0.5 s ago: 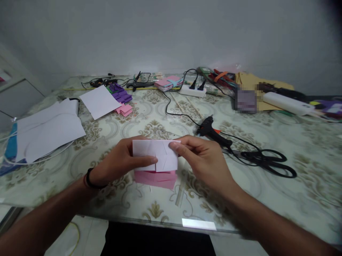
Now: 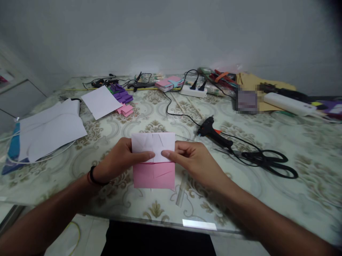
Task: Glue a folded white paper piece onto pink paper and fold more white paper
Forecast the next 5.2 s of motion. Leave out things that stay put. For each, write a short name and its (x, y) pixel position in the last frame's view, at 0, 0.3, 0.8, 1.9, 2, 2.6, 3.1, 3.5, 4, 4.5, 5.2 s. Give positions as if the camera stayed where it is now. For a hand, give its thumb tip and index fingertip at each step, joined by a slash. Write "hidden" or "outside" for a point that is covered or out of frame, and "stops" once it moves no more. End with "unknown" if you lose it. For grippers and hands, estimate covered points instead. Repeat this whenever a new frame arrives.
folded pink and white paper piece: (154, 161) (154, 161) (154, 163) (154, 169) (155, 168) (154, 174) (157, 173) (158, 173) (154, 162) (157, 154) (164, 157)
left hand: (155, 155)/(151, 155) (156, 157)/(153, 155) (156, 154)/(153, 155) (159, 159)/(156, 162) (159, 158)/(156, 161) (159, 161)/(156, 165) (159, 156)/(153, 166) (158, 152)/(156, 160) (150, 145)/(146, 155) (152, 146)/(145, 158) (154, 148)/(146, 163)

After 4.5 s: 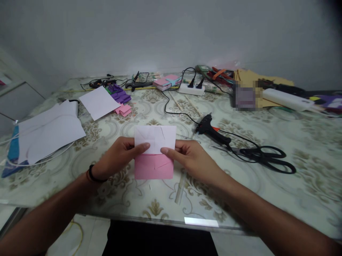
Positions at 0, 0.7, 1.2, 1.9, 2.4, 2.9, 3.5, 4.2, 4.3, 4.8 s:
folded pink and white paper piece: (154, 153) (162, 156) (160, 153) (154, 159) (159, 160) (161, 156) (162, 157) (166, 155) (165, 155) (163, 155)
left hand: (150, 145)/(143, 157) (151, 147)/(145, 162) (147, 143)/(142, 155) (149, 149)/(150, 150) (147, 141)/(152, 153) (155, 154)/(153, 133) (153, 165)/(156, 148) (151, 152)/(147, 157) (150, 148)/(147, 157) (152, 150)/(147, 142)

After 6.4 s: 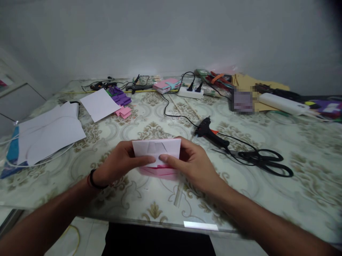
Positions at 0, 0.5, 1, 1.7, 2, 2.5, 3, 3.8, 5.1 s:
folded pink and white paper piece: (157, 158) (158, 172) (153, 176) (154, 182) (155, 183) (154, 175) (153, 171) (154, 184) (153, 173)
left hand: (155, 159)/(154, 152) (157, 164)/(155, 169) (156, 163)/(151, 166) (154, 157)/(150, 169) (156, 157)/(151, 167) (157, 162)/(153, 169) (155, 159)/(143, 169) (155, 162)/(140, 171) (156, 165)/(145, 170)
right hand: (160, 156)/(161, 149) (160, 153)/(168, 163) (158, 155)/(162, 164) (157, 158)/(160, 166) (156, 158)/(159, 166) (159, 158)/(165, 164) (159, 159)/(163, 166) (153, 173)/(158, 174) (160, 155)/(165, 164)

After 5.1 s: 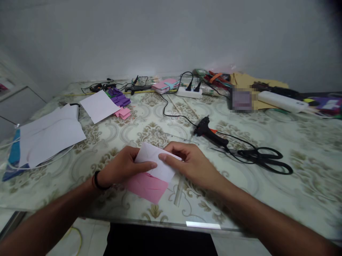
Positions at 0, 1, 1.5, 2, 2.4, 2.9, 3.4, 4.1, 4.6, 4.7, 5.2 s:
folded pink and white paper piece: (153, 172) (152, 162) (153, 158) (150, 152) (152, 158) (155, 165) (158, 159) (156, 171) (152, 165) (153, 168) (149, 167)
left hand: (155, 164)/(145, 170) (152, 156)/(151, 156) (154, 159)/(150, 159) (152, 157)/(154, 145) (144, 140)/(141, 135) (149, 158)/(152, 149) (150, 162)/(148, 156) (152, 163)/(141, 169) (150, 159)/(145, 165) (151, 162)/(147, 169) (150, 161)/(149, 143)
right hand: (159, 154)/(164, 163) (157, 156)/(160, 165) (155, 159)/(158, 165) (157, 154)/(159, 162) (160, 154)/(163, 163) (162, 151)/(171, 163) (163, 149)/(166, 136) (156, 161)/(156, 142) (162, 148)/(174, 158) (161, 150)/(169, 158) (162, 147)/(165, 152)

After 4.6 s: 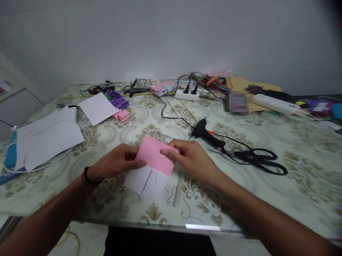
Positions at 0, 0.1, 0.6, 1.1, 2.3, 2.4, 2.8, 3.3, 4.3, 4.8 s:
white paper sheet: (98, 108) (98, 108) (98, 108) (98, 108) (98, 108) (98, 108) (98, 108) (116, 117) (166, 143) (171, 138)
left hand: (149, 162)/(144, 168) (150, 165)/(146, 172) (148, 163)/(148, 145) (144, 152)/(147, 144) (157, 106)/(158, 111) (168, 119)/(173, 119) (118, 94)/(118, 101) unknown
right hand: (161, 150)/(172, 161) (159, 153)/(168, 160) (161, 150)/(163, 154) (170, 141)/(162, 144) (148, 120)/(141, 115) (148, 126)/(139, 120) (148, 120)/(142, 118) (145, 138)/(155, 151) (177, 135)/(177, 144) (180, 133)/(180, 138)

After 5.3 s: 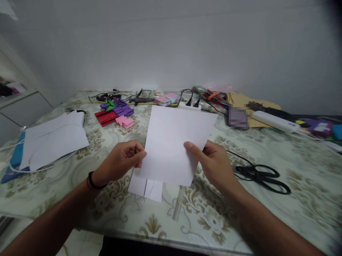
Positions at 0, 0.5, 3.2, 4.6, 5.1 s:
white paper sheet: (174, 144) (173, 146) (193, 122) (162, 151) (166, 145)
left hand: (147, 153)/(143, 159) (145, 149)/(140, 165) (139, 162)/(143, 139) (136, 161)/(143, 153) (141, 160)/(146, 158)
right hand: (184, 143)/(183, 149) (185, 144)/(183, 151) (190, 138)/(193, 132) (187, 164)/(176, 154) (191, 169)/(177, 156)

